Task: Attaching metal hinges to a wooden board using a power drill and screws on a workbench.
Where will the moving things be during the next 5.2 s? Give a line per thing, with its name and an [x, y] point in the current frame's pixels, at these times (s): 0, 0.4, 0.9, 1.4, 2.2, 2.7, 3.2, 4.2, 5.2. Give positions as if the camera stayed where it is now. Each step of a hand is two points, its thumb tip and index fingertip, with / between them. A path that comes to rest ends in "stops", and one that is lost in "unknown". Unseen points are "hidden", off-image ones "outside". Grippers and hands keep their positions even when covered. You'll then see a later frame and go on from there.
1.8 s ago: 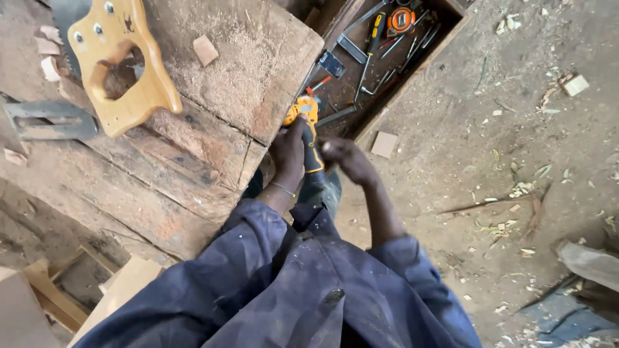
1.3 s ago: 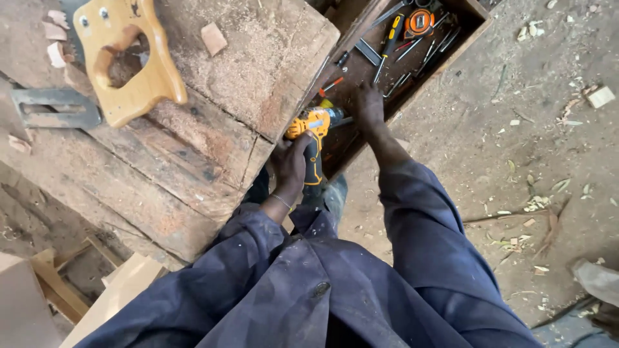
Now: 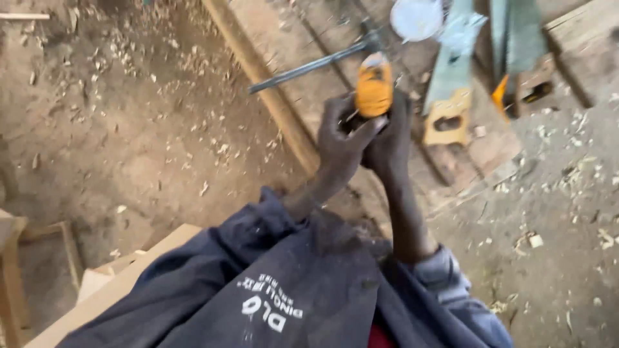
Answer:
orange and black cordless drill: [373, 89] [338, 65] [321, 20] outside outside outside outside outside outside
screwdriver bit with yellow collar: hidden hidden [277, 10] outside outside outside outside outside outside
left hand: [380, 124]/[359, 108] [315, 69]/[327, 68] outside outside outside outside outside outside outside
right hand: [356, 138]/[380, 107] [328, 95]/[324, 80] [319, 44]/[300, 32] outside [264, 4]/[265, 6] [259, 7]/[253, 6] [257, 12]/[254, 19] [269, 20]/[262, 14] [280, 10]/[280, 13]

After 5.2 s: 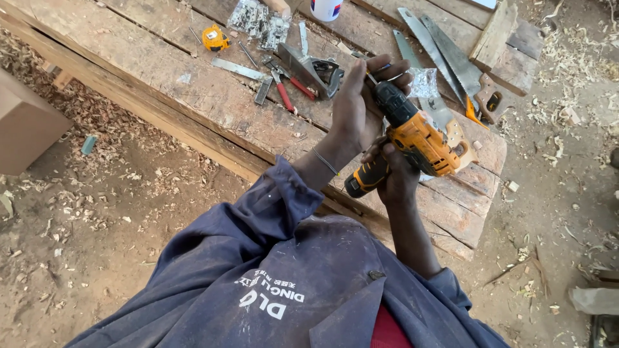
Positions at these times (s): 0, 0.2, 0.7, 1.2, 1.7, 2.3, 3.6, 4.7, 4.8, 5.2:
orange and black cordless drill: [414, 137] [407, 133] [401, 145] [401, 154] [405, 156] [398, 155] [328, 164] [270, 95] [273, 102] [273, 104]
screwdriver bit with yellow collar: [369, 76] [359, 72] [374, 75] hidden hidden [369, 72] [280, 119] [263, 54] [268, 60] [266, 59]
left hand: [359, 64]/[386, 62] [363, 64]/[369, 66] [362, 46]/[387, 69] [370, 51]/[388, 78] [380, 60]/[408, 81] [412, 105]/[417, 112] [296, 116]/[308, 123] [160, 83]/[164, 88] [144, 71]/[141, 74] [103, 22]/[120, 30]
right hand: [385, 146]/[377, 145] [380, 142]/[377, 143] [380, 143]/[395, 138] [378, 141]/[415, 135] [375, 142]/[408, 133] [381, 167]/[399, 156] [312, 181]/[308, 173] [278, 105]/[272, 80] [284, 108]/[280, 80] [359, 115]/[355, 112]

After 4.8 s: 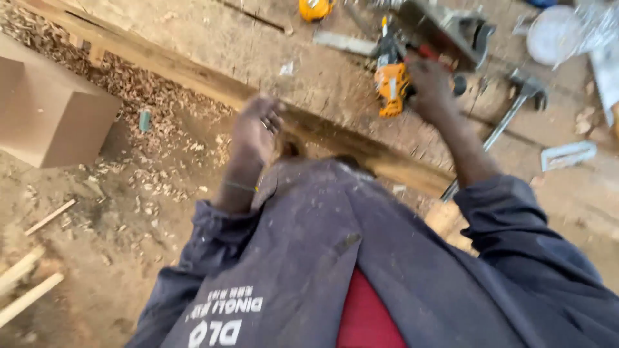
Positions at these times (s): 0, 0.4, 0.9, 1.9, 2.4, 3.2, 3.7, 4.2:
orange and black cordless drill: [393, 81] [379, 65] stops
screwdriver bit with yellow collar: [385, 23] [376, 12] outside stops
long tan board with two round holes: hidden hidden hidden hidden hidden [364, 308] [364, 308] outside
left hand: [275, 96]/[273, 101] [217, 40]/[225, 37] [274, 59]/[272, 60] outside/[73, 14] outside [178, 320]/[187, 313] outside outside
right hand: [417, 93]/[410, 55] [516, 88]/[508, 82] [475, 85]/[472, 91] outside outside [51, 268]/[48, 274] outside outside

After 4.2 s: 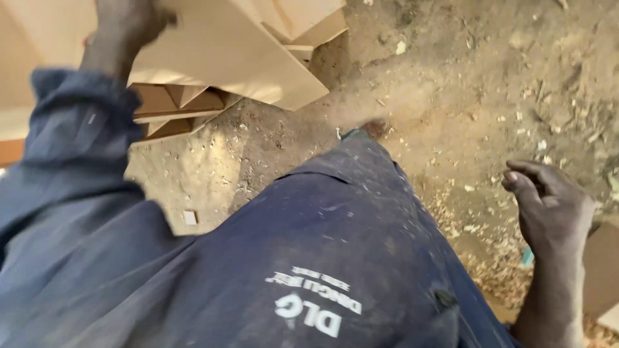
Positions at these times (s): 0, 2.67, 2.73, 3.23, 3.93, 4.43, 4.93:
long tan board with two round holes: [218, 48] outside outside outside outside outside outside
left hand: [179, 17]/[155, 8] [564, 342]/[558, 344] outside outside outside outside outside
right hand: [511, 171]/[514, 164] outside outside outside outside outside outside

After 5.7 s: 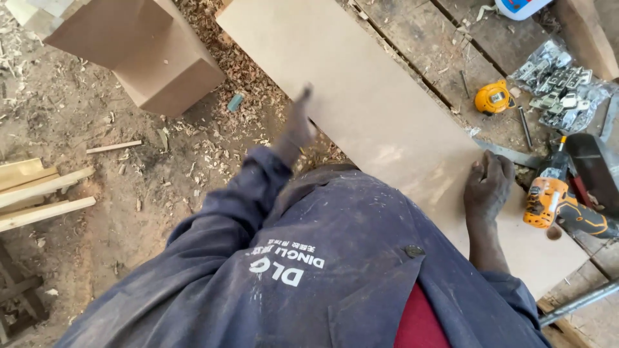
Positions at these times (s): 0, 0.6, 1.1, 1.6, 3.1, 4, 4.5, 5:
orange and black cordless drill: [550, 198] [550, 198] [550, 198] [550, 198] [517, 189] [516, 187] [523, 192] [523, 184]
screwdriver bit with yellow collar: [563, 141] [563, 141] hidden hidden [487, 132] [478, 138] [477, 153] [482, 150]
small screws: hidden hidden [381, 70] hidden [474, 127] [466, 132] hidden hidden
left hand: [312, 101]/[312, 87] [320, 79]/[295, 102] [373, 77]/[380, 64] [412, 108]/[425, 105] [471, 128]/[473, 128] [464, 135]/[486, 119] [462, 126]/[471, 121] [463, 129]/[473, 116]
right hand: [482, 164]/[491, 150] [495, 146]/[497, 140] [385, 79]/[389, 69] [425, 112]/[434, 100] [520, 193]/[498, 189] [518, 194]/[490, 190] [512, 205]/[513, 221] [595, 196]/[582, 193]

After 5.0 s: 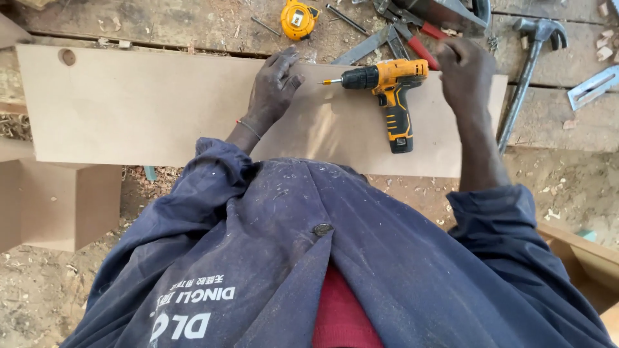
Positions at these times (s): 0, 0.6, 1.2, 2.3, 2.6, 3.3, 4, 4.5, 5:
orange and black cordless drill: [393, 79] [393, 79] [393, 79] [221, 86] [217, 87] [219, 90] [203, 88] [207, 70] [207, 70]
screwdriver bit with yellow collar: [329, 82] [329, 82] [329, 82] [176, 77] [168, 91] [175, 97] [165, 96] [138, 94] hidden
metal cabinet hinge: hidden outside [202, 57] [33, 41] [52, 40] [57, 42] [54, 39] [58, 39] [62, 42]
left hand: [299, 77]/[297, 58] [290, 57]/[294, 47] [198, 51]/[199, 49] [21, 50]/[8, 41] [92, 83]/[62, 57] [79, 63]/[44, 59] [75, 65]/[38, 56] [65, 59]/[38, 55] [65, 60]/[37, 59]
right hand: [441, 47]/[431, 51] outside [391, 86]/[408, 74] [219, 125]/[237, 116] [213, 124]/[234, 111] [213, 124]/[233, 112] [196, 109]/[221, 96] [61, 37]/[73, 43] [68, 38]/[72, 41]

